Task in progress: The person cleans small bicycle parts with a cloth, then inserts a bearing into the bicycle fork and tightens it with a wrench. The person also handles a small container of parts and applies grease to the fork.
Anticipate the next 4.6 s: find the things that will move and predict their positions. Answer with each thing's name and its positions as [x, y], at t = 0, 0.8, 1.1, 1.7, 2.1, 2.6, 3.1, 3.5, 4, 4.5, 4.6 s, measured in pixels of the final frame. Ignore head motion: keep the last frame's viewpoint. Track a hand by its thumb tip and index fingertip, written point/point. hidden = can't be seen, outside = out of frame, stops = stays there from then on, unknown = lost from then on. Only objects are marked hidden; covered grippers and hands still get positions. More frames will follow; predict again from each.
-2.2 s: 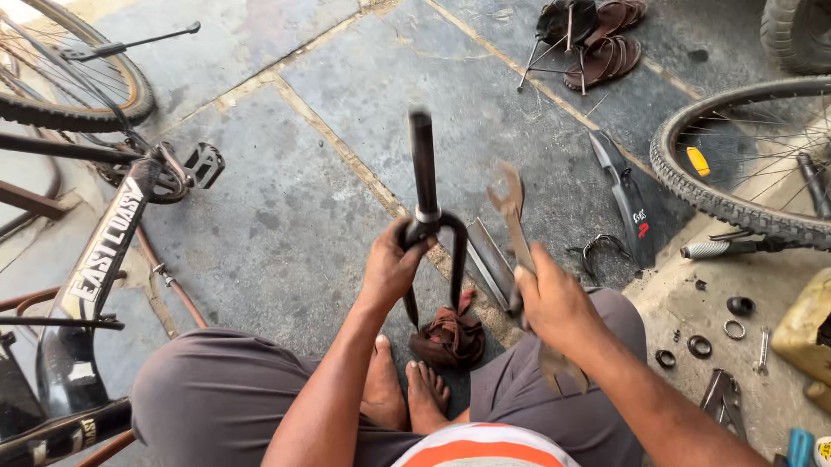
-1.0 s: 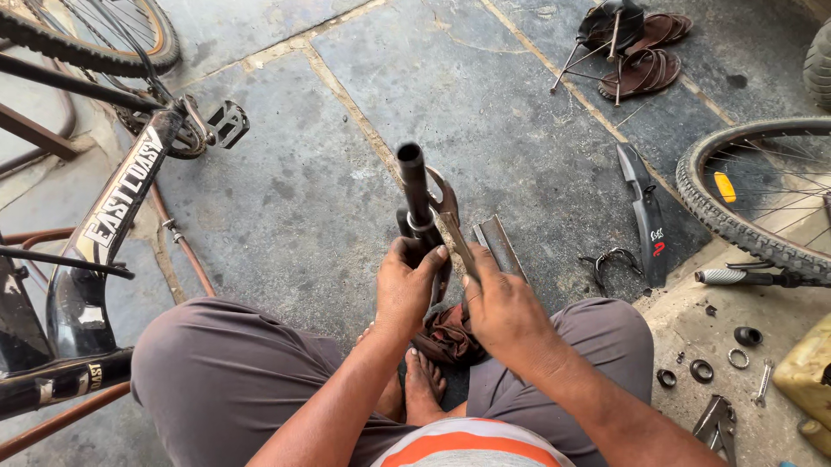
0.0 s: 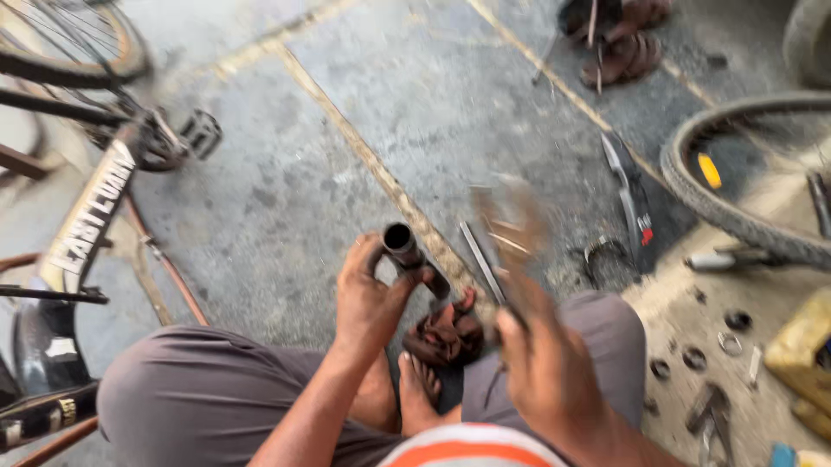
black bicycle fork: [410, 261] [416, 250] [421, 225] [385, 175] [387, 170] [401, 202] [403, 206] [401, 206] [453, 233] [482, 242] [478, 242]
large open-ended wrench: [522, 285] [495, 278] [505, 294] [534, 306] [536, 304] [483, 253] [469, 236] [467, 248] [493, 274] [518, 312] [521, 302]
left hand: [429, 272]/[407, 249] [426, 280]/[407, 233] [401, 222]/[413, 198] [393, 170]/[392, 154] [384, 177]/[375, 173] [408, 216]/[385, 200] [403, 212]/[392, 199] [403, 221]/[384, 193] [447, 246]/[434, 215] [471, 261]/[466, 234] [472, 259]/[467, 233]
right hand: [507, 328]/[510, 290] [482, 294]/[480, 268] [494, 302]/[493, 279] [515, 306]/[509, 281] [519, 306]/[520, 276] [476, 268]/[478, 225] [464, 254]/[464, 211] [464, 258]/[463, 222] [483, 281]/[491, 240] [512, 312]/[517, 282] [523, 313]/[525, 274]

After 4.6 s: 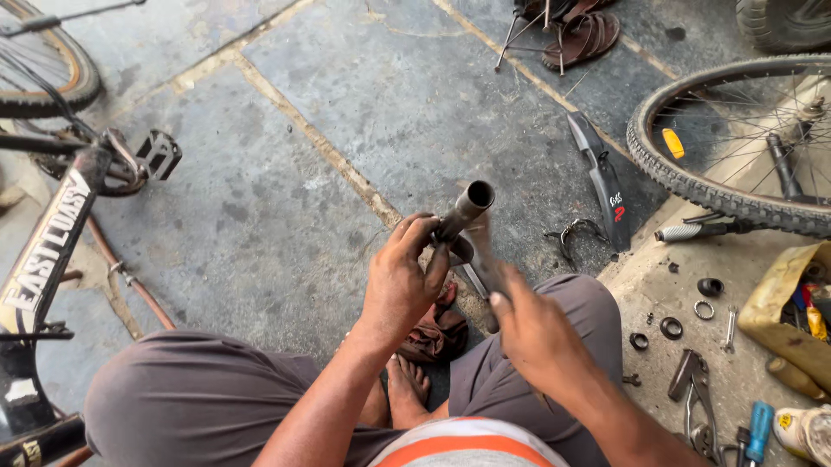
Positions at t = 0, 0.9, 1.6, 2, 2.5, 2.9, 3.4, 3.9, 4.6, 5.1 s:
black bicycle fork: [449, 231] [416, 185] [346, 170] [370, 229] [367, 226] [368, 229] [351, 240] [341, 249] [345, 232] [384, 231]
large open-ended wrench: [497, 285] [527, 291] [511, 292] [457, 268] [440, 258] [454, 264] [568, 239] [526, 239] [523, 242] [554, 224]
left hand: [445, 247]/[437, 222] [426, 199]/[413, 184] [363, 179]/[338, 169] [380, 234]/[365, 219] [378, 235]/[364, 220] [379, 240]/[366, 228] [390, 244]/[337, 225] [377, 247]/[325, 229] [381, 248]/[384, 241] [414, 240]/[413, 241]
right hand: [500, 296]/[499, 258] [512, 287]/[504, 271] [495, 288]/[495, 260] [453, 281]/[450, 236] [437, 283]/[433, 231] [454, 277]/[457, 249] [563, 249]/[566, 238] [538, 246]/[531, 217] [494, 249]/[493, 253] [631, 286]/[637, 278]

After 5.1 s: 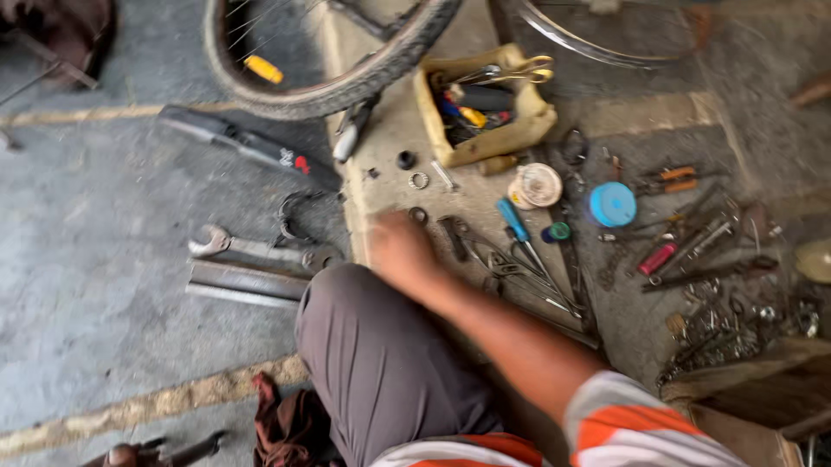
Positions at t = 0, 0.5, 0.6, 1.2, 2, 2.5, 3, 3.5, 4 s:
black bicycle fork: [149, 455] [188, 405] [198, 405] [239, 360] [270, 338] [297, 331] [291, 344] [289, 342] [296, 337]
small tub of yellow grease: [526, 193] [541, 201] [521, 210] [456, 301] stops
round white tub lid: [539, 184] [547, 190] [529, 197] [526, 229] [527, 219] stops
left hand: [191, 418]/[195, 414] [248, 401]/[251, 407] [258, 398]/[259, 410] [290, 384]/[282, 390] [282, 376]/[259, 373] [305, 369]/[285, 347] [308, 380]/[286, 364] [310, 376]/[290, 355] [312, 377]/[295, 353]
right hand: [381, 240]/[379, 230] [530, 212]/[554, 161] [516, 226]/[536, 167] [505, 257]/[522, 197] [499, 298]/[484, 286] [398, 297]/[361, 260] [342, 283]/[282, 274] [350, 276]/[309, 260] [353, 265]/[297, 268]

